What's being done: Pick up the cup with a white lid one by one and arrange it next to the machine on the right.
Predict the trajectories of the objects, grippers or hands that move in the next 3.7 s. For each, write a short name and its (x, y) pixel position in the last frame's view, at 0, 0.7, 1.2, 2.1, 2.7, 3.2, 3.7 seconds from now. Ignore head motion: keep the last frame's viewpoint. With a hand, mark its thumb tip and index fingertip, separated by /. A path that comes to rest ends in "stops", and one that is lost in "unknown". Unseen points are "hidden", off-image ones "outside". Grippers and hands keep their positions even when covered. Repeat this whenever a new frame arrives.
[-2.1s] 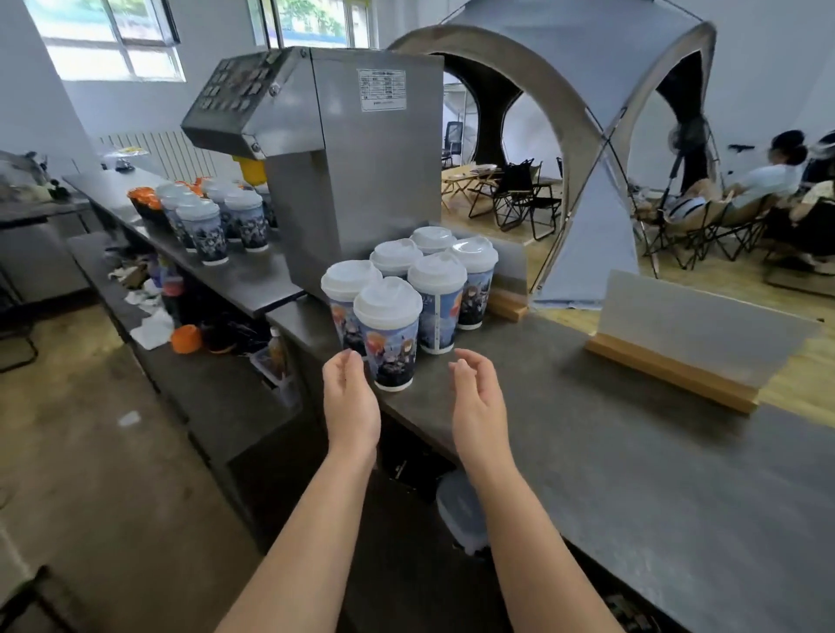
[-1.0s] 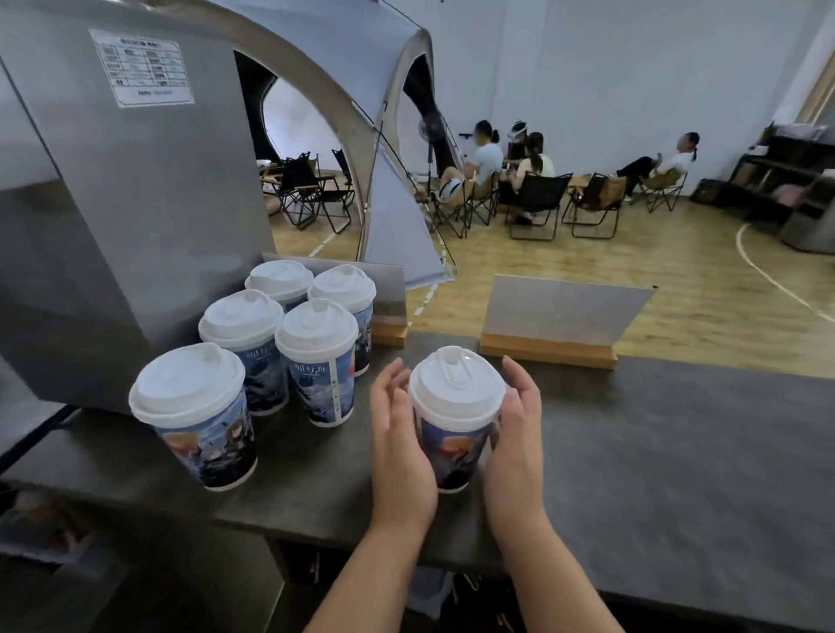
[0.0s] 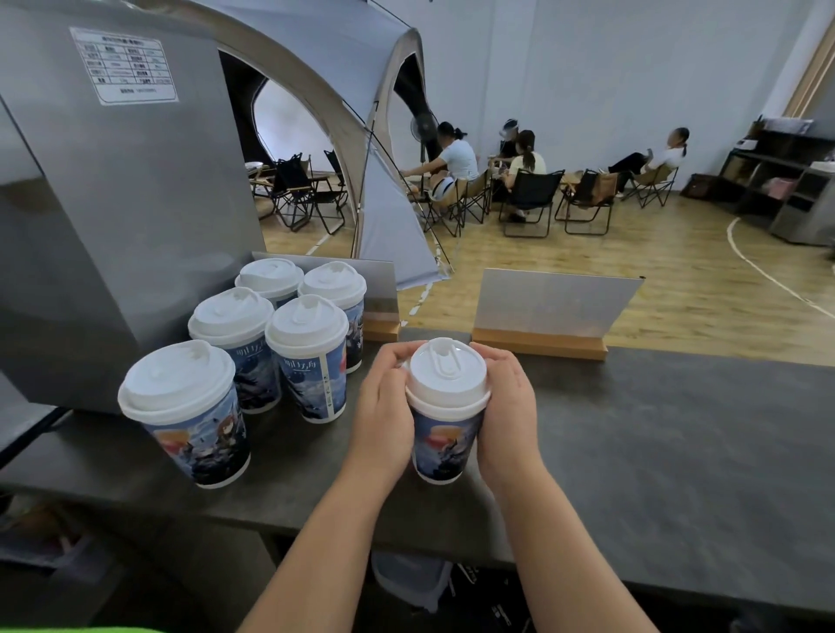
left hand: (404, 367)/(429, 353) (414, 345)/(434, 336) (432, 361)/(432, 343) (443, 390)/(418, 348) (396, 358)/(424, 352) (396, 353)/(417, 336) (436, 375)/(423, 350)
right hand: (472, 362)/(459, 353) (477, 376)/(457, 349) (468, 365)/(449, 342) (450, 391)/(452, 348) (464, 359)/(436, 352) (481, 371)/(463, 355) (470, 378)/(455, 353)

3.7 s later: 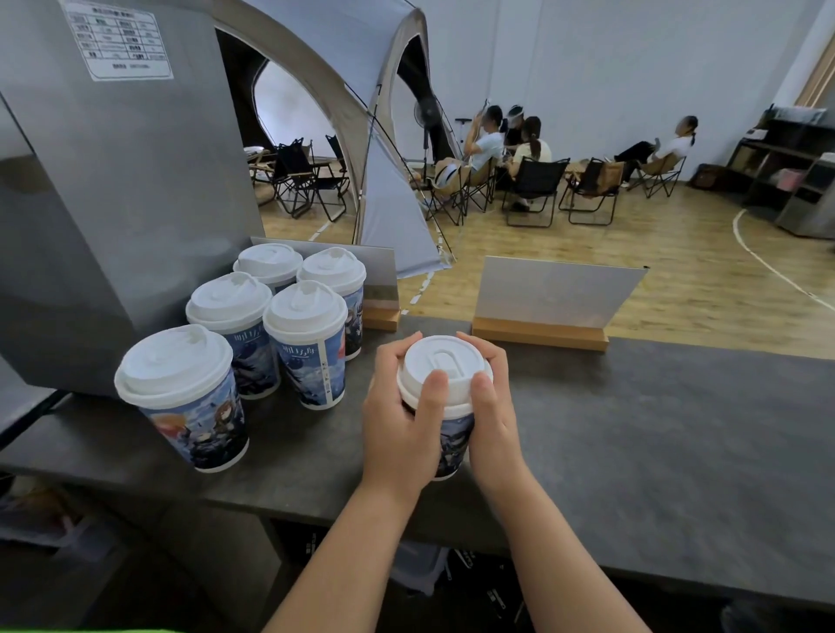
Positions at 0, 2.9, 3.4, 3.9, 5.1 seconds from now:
blue printed cup with white lid: (444, 402) outside outside outside hidden
left hand: (434, 363)/(422, 338) outside unknown

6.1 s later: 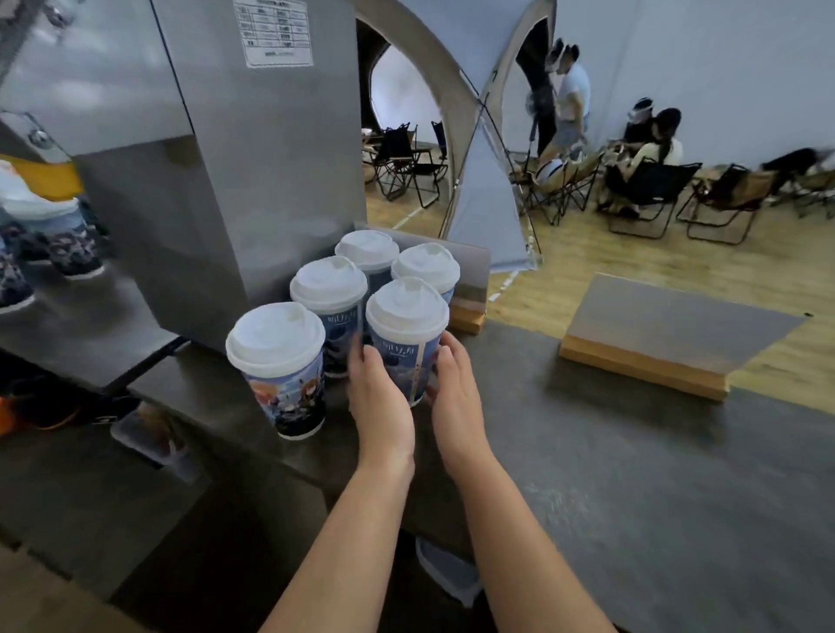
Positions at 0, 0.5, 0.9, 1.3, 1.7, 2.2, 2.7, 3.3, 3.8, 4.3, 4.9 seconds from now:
blue printed cup with white lid: (406, 339) (498, 375) (495, 374) (496, 377) (496, 377) (496, 376) (496, 373) (496, 376) (499, 382) stops
left hand: (365, 343)/(354, 327) (462, 366)/(472, 350) (507, 360)/(488, 302) (471, 340)/(491, 317) (465, 331)/(499, 317) (460, 328)/(473, 333) (499, 361)/(479, 321) (461, 339)/(476, 333) (459, 317)/(478, 325) (505, 360)/(490, 321) (474, 335)/(494, 326)
right hand: (444, 342)/(436, 323) (538, 374)/(517, 353) (520, 360)/(530, 320) (529, 365)/(523, 326) (539, 338)/(512, 324) (548, 344)/(534, 346) (502, 362)/(527, 323) (532, 350)/(522, 334) (553, 343)/(529, 323) (531, 349)/(525, 326) (540, 345)/(525, 339)

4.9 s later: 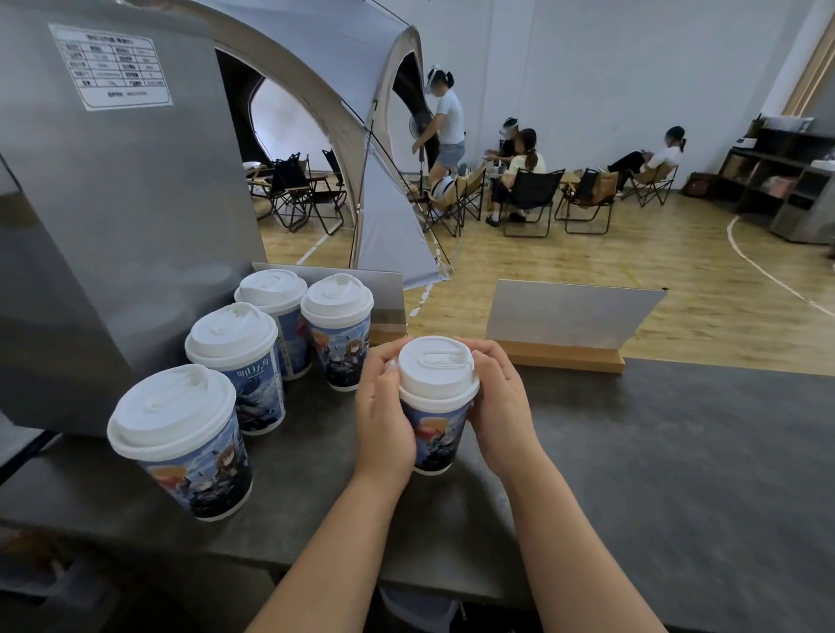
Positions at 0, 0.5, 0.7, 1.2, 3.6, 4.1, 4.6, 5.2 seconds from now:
blue printed cup with white lid: (436, 405) (439, 403) (437, 398) (435, 399) outside outside outside hidden
left hand: (399, 361)/(417, 347) (407, 341)/(420, 345) (446, 363)/(417, 343) (397, 365)/(411, 350) outside outside outside outside

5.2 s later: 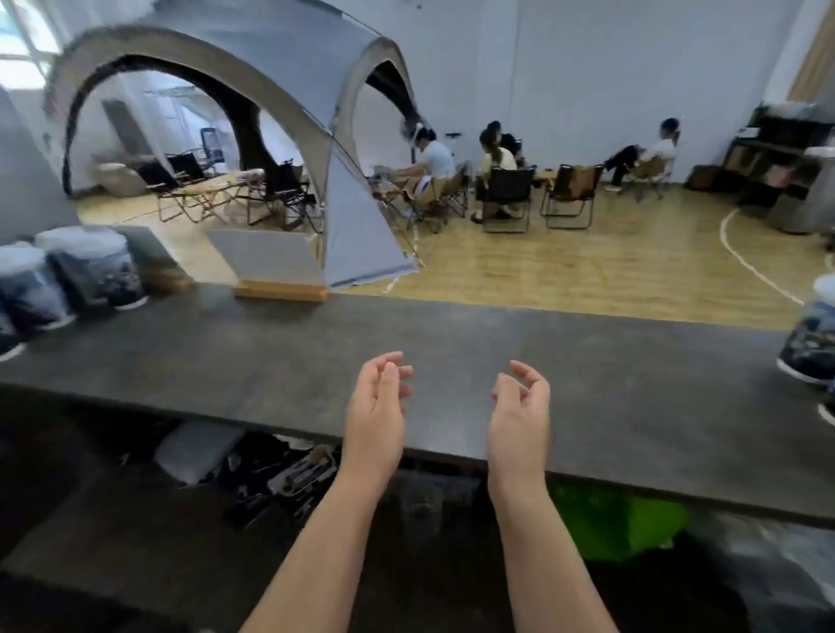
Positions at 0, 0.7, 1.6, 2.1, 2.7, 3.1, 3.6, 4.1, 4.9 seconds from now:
blue printed cup with white lid: outside outside (35, 300) (100, 297) (111, 302) (126, 306) (105, 306) (99, 300) (113, 310)
left hand: (387, 365)/(407, 356) outside outside (53, 281)/(69, 251) (66, 274)/(82, 268) (92, 266)/(79, 268) (55, 260)/(72, 264) (66, 279)/(66, 260) (68, 270)/(93, 268)
right hand: (509, 375)/(512, 359) (78, 358)/(73, 345) (24, 283)/(41, 282) (73, 279)/(118, 261) (103, 275)/(120, 270) (124, 268)/(132, 269) (110, 275)/(110, 269) (86, 273)/(116, 266) (118, 279)/(117, 275)

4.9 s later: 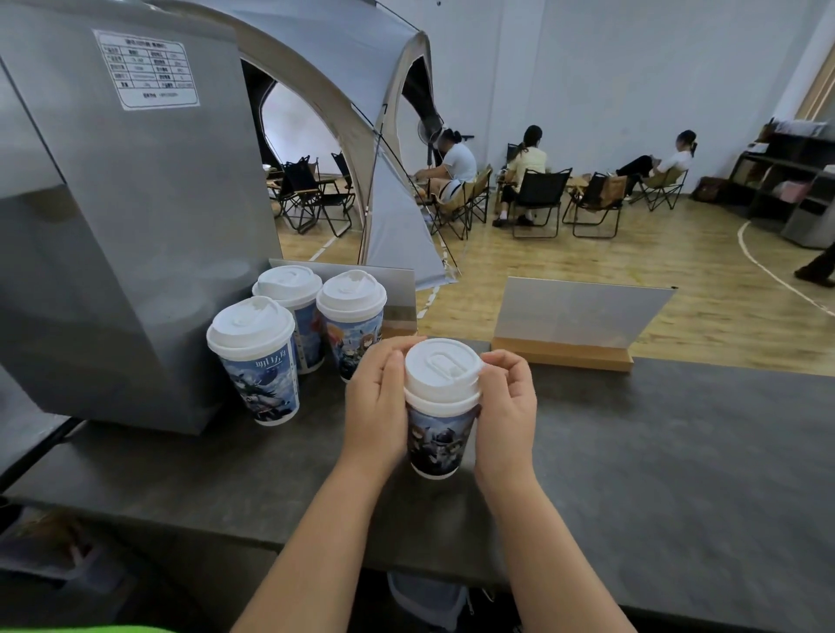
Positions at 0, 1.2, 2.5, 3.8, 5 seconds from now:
blue printed cup with white lid: (441, 409) (436, 405) (426, 400) outside outside
left hand: (396, 353)/(425, 347) (394, 354)/(414, 354) (428, 367)/(424, 339) outside outside
right hand: (477, 367)/(474, 361) (463, 348)/(448, 348) (431, 376)/(451, 345) outside outside

